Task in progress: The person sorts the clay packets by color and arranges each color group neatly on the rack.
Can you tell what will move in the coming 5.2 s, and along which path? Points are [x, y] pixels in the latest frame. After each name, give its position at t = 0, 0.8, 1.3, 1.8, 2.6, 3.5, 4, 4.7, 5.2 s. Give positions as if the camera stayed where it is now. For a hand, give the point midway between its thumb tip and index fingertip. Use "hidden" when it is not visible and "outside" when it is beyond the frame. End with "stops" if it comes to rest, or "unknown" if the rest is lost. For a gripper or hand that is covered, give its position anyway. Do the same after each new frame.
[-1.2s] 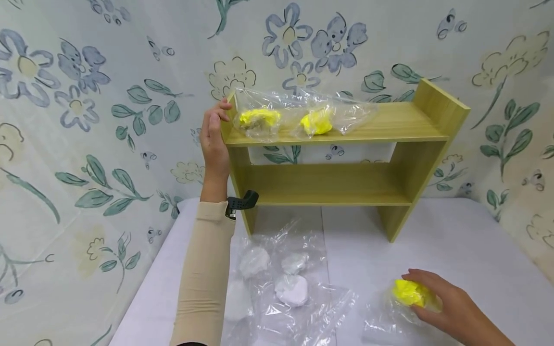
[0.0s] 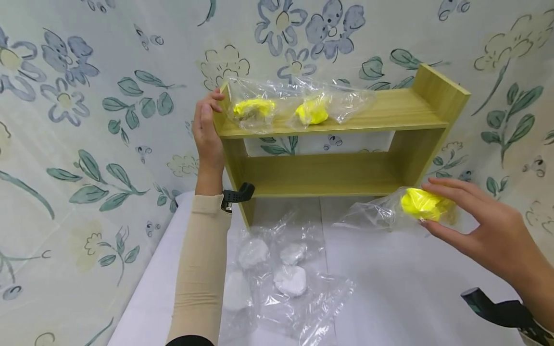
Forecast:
yellow clay in clear bag: [423, 204] [437, 145] [429, 110] [414, 87] [394, 79] [386, 90] stops
right hand: [431, 207] [448, 143] [439, 109] [424, 86] [395, 76] [392, 83] [413, 82] [454, 85] [471, 91]

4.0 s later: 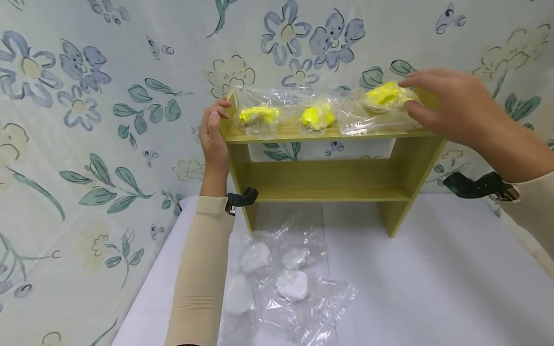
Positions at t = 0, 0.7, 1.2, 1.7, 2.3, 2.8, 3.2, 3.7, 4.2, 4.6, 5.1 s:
right hand: [411, 91] [449, 95] [466, 100] [461, 120] [436, 169] [397, 198] [366, 212] [332, 224] [306, 234] [299, 248] [298, 260]

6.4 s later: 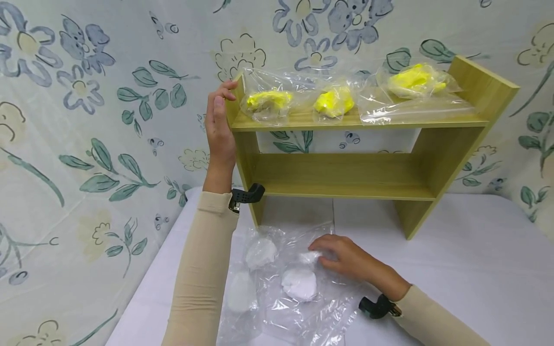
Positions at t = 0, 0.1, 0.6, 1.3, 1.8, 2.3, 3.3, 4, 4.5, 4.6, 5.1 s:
small white clay in clear bag: [309, 257] [312, 255] [323, 252] [339, 248] [349, 235] [373, 203] [380, 186] [377, 172] [382, 165] stops
right hand: [320, 255] [323, 253] [338, 248] [357, 243] [369, 231] [402, 200] [392, 188] [390, 175] [395, 169] stops

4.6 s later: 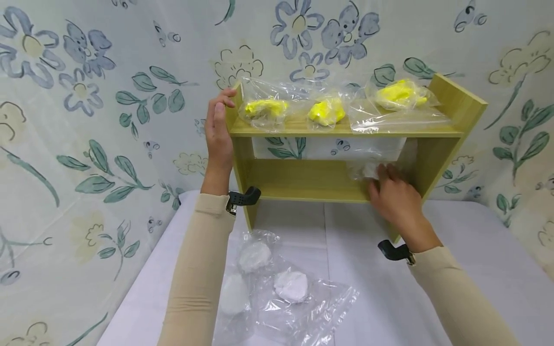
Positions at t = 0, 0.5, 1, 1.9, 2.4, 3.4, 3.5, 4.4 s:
right hand: [382, 175] [382, 174] [384, 173] [354, 199] [308, 241] [294, 289] stops

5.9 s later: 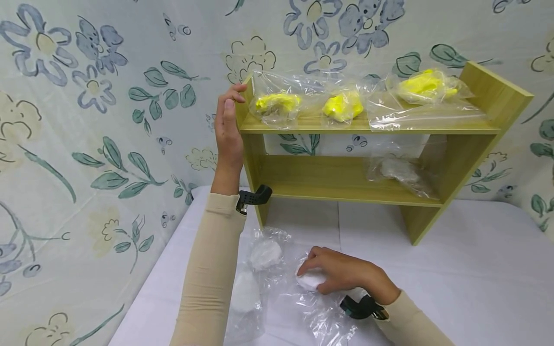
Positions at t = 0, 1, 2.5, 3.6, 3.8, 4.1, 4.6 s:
round white clay in clear bag: [312, 280] [325, 239] [355, 187] [358, 172] stops
right hand: [315, 285] [330, 246] [369, 197] [368, 178] [366, 181] [366, 184] [366, 186]

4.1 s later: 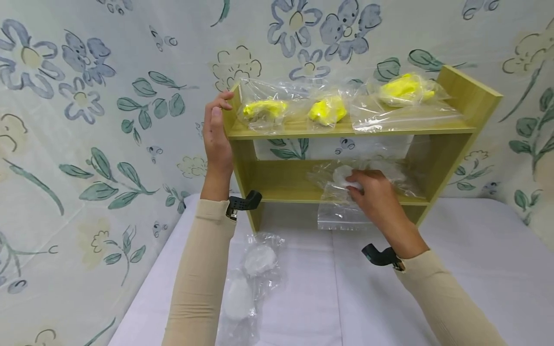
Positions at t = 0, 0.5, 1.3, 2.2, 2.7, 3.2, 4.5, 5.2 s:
right hand: [353, 185] [353, 187] [357, 182] [317, 215] [295, 227] [278, 235] [261, 263] [265, 265]

